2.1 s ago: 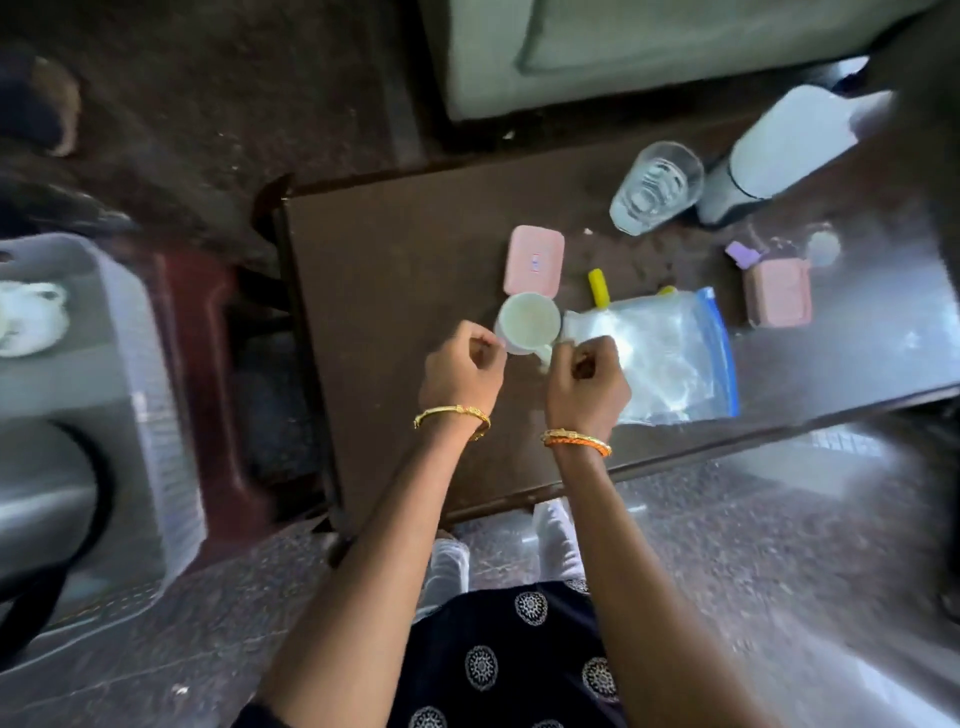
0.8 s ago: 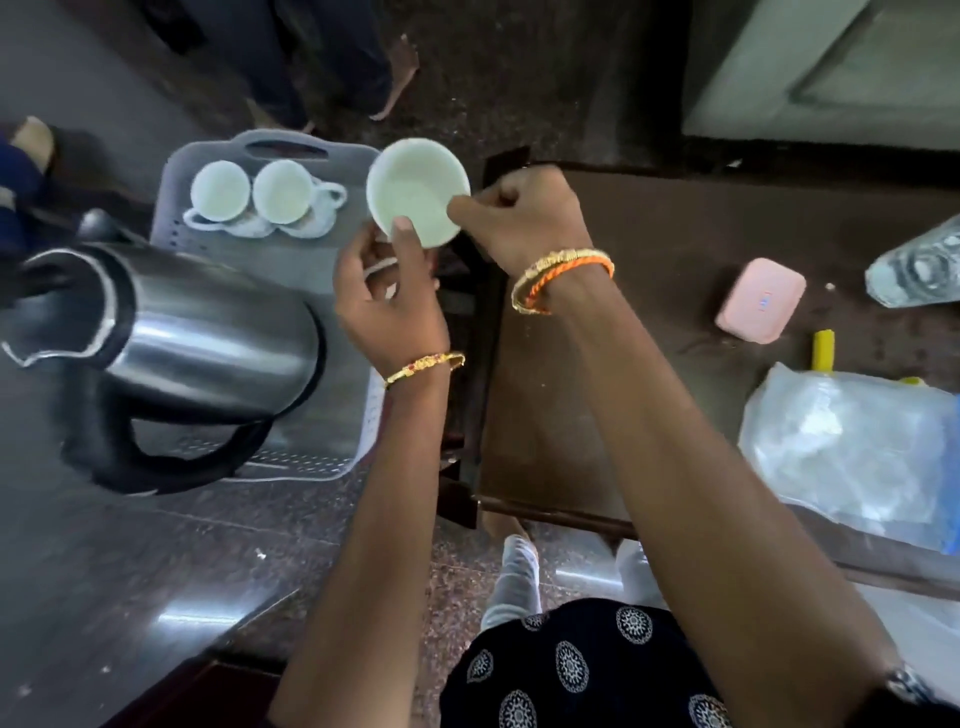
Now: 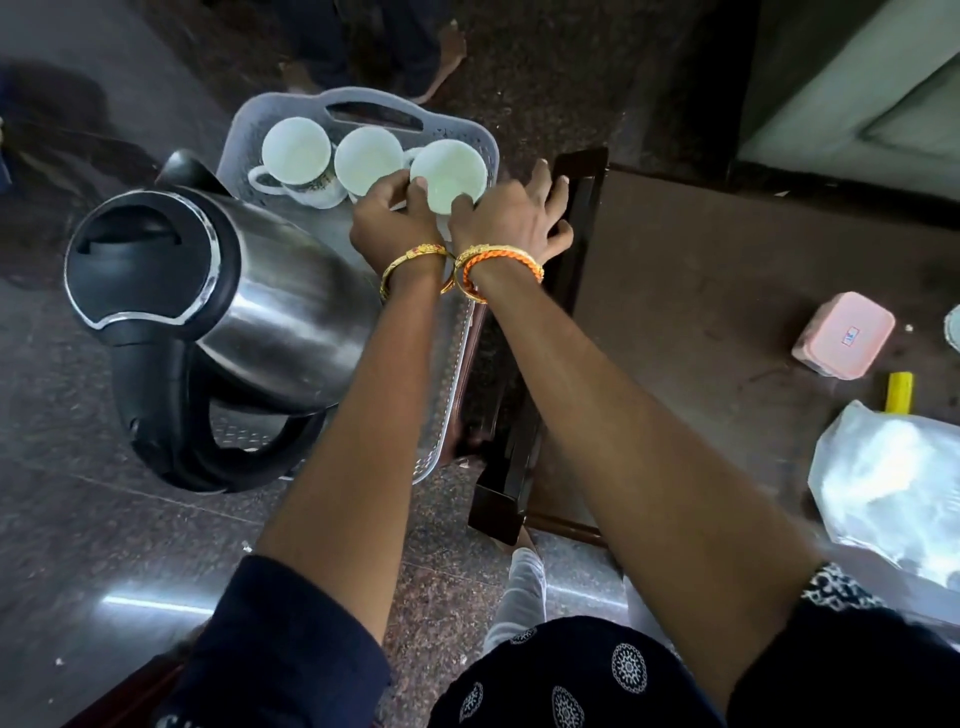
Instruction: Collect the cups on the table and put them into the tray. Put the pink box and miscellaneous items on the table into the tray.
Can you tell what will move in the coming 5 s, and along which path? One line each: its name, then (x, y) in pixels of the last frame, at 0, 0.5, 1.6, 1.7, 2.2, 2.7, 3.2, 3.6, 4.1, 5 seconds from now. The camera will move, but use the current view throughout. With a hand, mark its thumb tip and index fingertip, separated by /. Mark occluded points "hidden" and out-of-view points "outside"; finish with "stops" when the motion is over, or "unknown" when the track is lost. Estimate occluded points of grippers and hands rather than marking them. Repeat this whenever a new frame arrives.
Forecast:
clear zip bag with blue seal: (891, 489) (891, 489) (891, 489) (891, 489) (848, 481) (926, 489) (783, 464) (672, 414) (531, 305) (335, 138)
left hand: (411, 180)/(407, 171) (418, 189)/(407, 214) (849, 371)/(806, 348) (859, 358)/(801, 327) (873, 385)/(818, 342) outside (804, 392)/(802, 356) (700, 405)/(681, 356) (503, 189)/(464, 187) (352, 144)/(261, 108)
right hand: (465, 197)/(481, 194) (452, 195)/(461, 195) (926, 482)/(924, 463) outside (959, 503)/outside outside (929, 458)/outside (792, 420)/(799, 383) (637, 232)/(646, 210) (379, 110)/(396, 105)

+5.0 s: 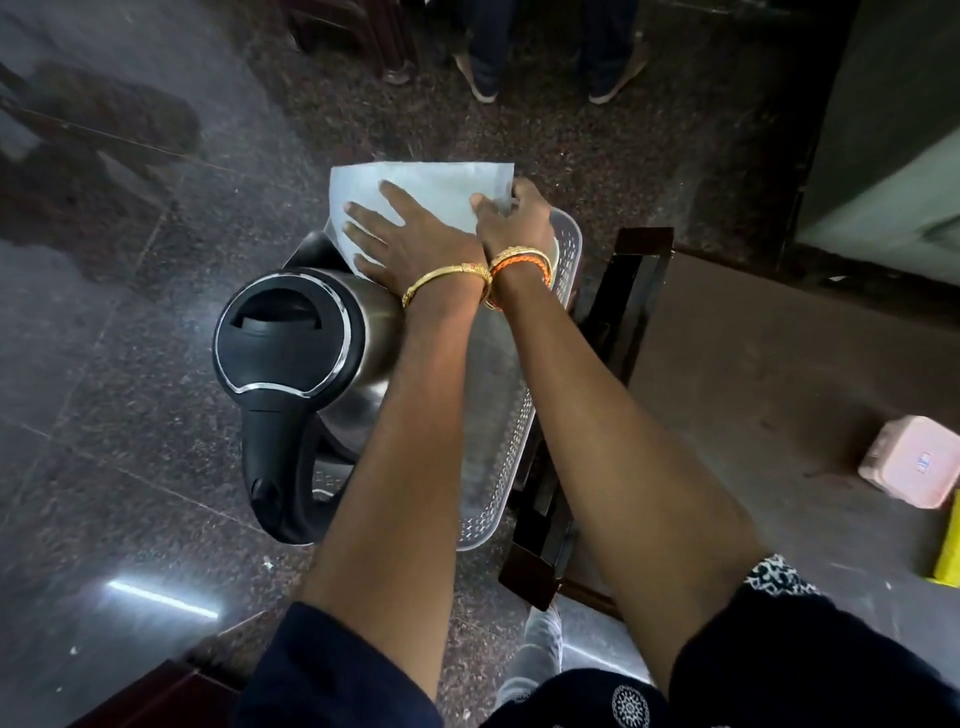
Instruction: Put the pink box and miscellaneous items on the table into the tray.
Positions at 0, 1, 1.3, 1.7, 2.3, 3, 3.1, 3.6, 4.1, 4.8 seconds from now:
clear zip bag with blue seal: (423, 203) (421, 212) (410, 225) (410, 237) stops
pink lidded box: (914, 461) (914, 461) (914, 461) (914, 461) (914, 461) (890, 459) (901, 464) (840, 509) (592, 387) hidden
pink lidded box: outside outside outside outside outside outside outside outside (678, 386) (510, 356)
left hand: (451, 224)/(376, 187) (425, 233)/(371, 201) (467, 264)/(430, 216) (616, 339)/(618, 321) (920, 498)/(846, 464) (879, 494)/(847, 490) (888, 497)/(855, 493) (822, 541)/(799, 532) (599, 434)/(572, 411) (474, 395)/(469, 375)
right hand: (480, 197)/(493, 192) (499, 220)/(481, 205) (530, 239)/(511, 237) (700, 365)/(678, 359) outside outside outside outside (688, 444)/(690, 444) (511, 383)/(537, 381)

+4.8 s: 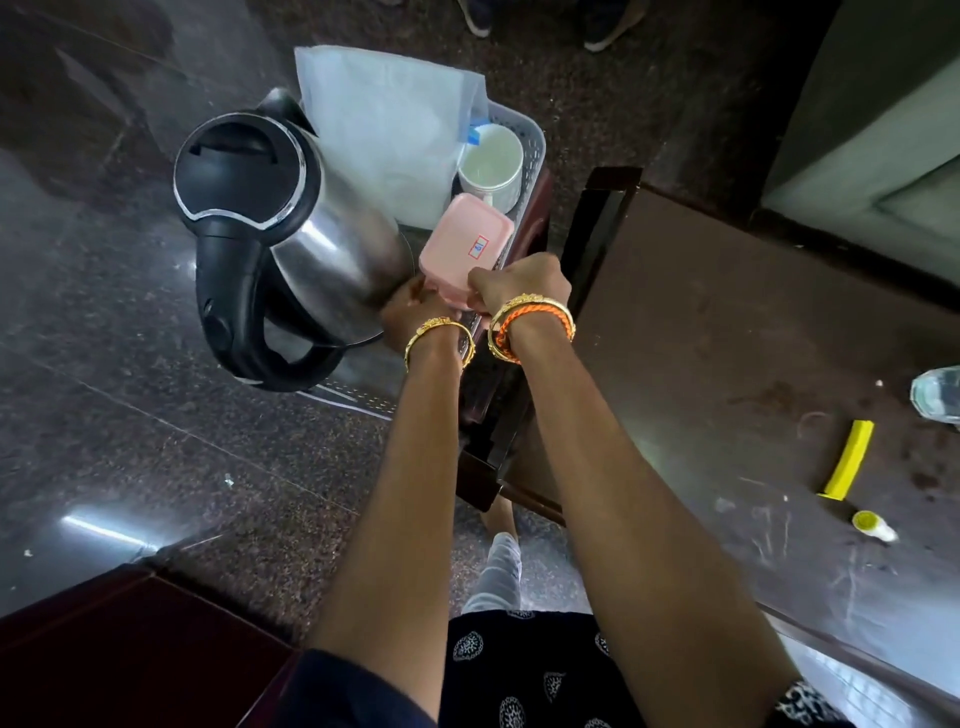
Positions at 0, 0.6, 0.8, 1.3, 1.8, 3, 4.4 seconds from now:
small purple bottle-shaped piece: outside outside outside outside outside outside (478, 352)
small white bottle-shaped piece: (874, 525) (874, 525) (874, 525) (874, 525) (874, 525) (938, 536) (542, 312)
left hand: (433, 294)/(430, 276) (440, 254)/(444, 266) (448, 254)/(448, 266) (454, 251)/(440, 274) (709, 383)/(704, 362) outside (488, 359)/(460, 350)
right hand: (465, 273)/(491, 279) (492, 254)/(510, 254) (523, 278)/(530, 279) (561, 305)/(561, 304) (740, 394)/(734, 407) outside (549, 315)/(556, 298)

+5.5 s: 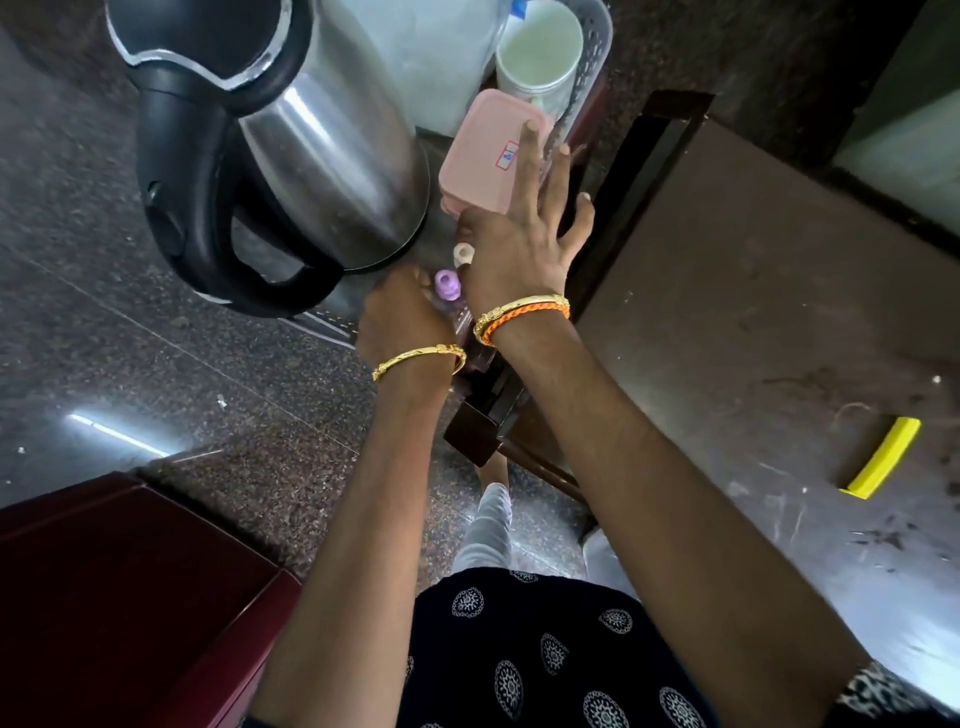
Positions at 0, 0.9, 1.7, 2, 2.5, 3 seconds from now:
long yellow clip: (883, 458) (883, 458) (805, 449) (679, 415) (420, 259) (431, 257)
left hand: (434, 291)/(436, 284) (850, 473)/(845, 479) (812, 443)/(798, 430) (686, 416)/(680, 397) (404, 278)/(408, 255) (424, 279)/(425, 283)
right hand: (472, 243)/(448, 198) (899, 489)/(894, 489) (804, 468)/(800, 472) (693, 415)/(696, 409) (461, 256)/(444, 232) (431, 301)/(420, 289)

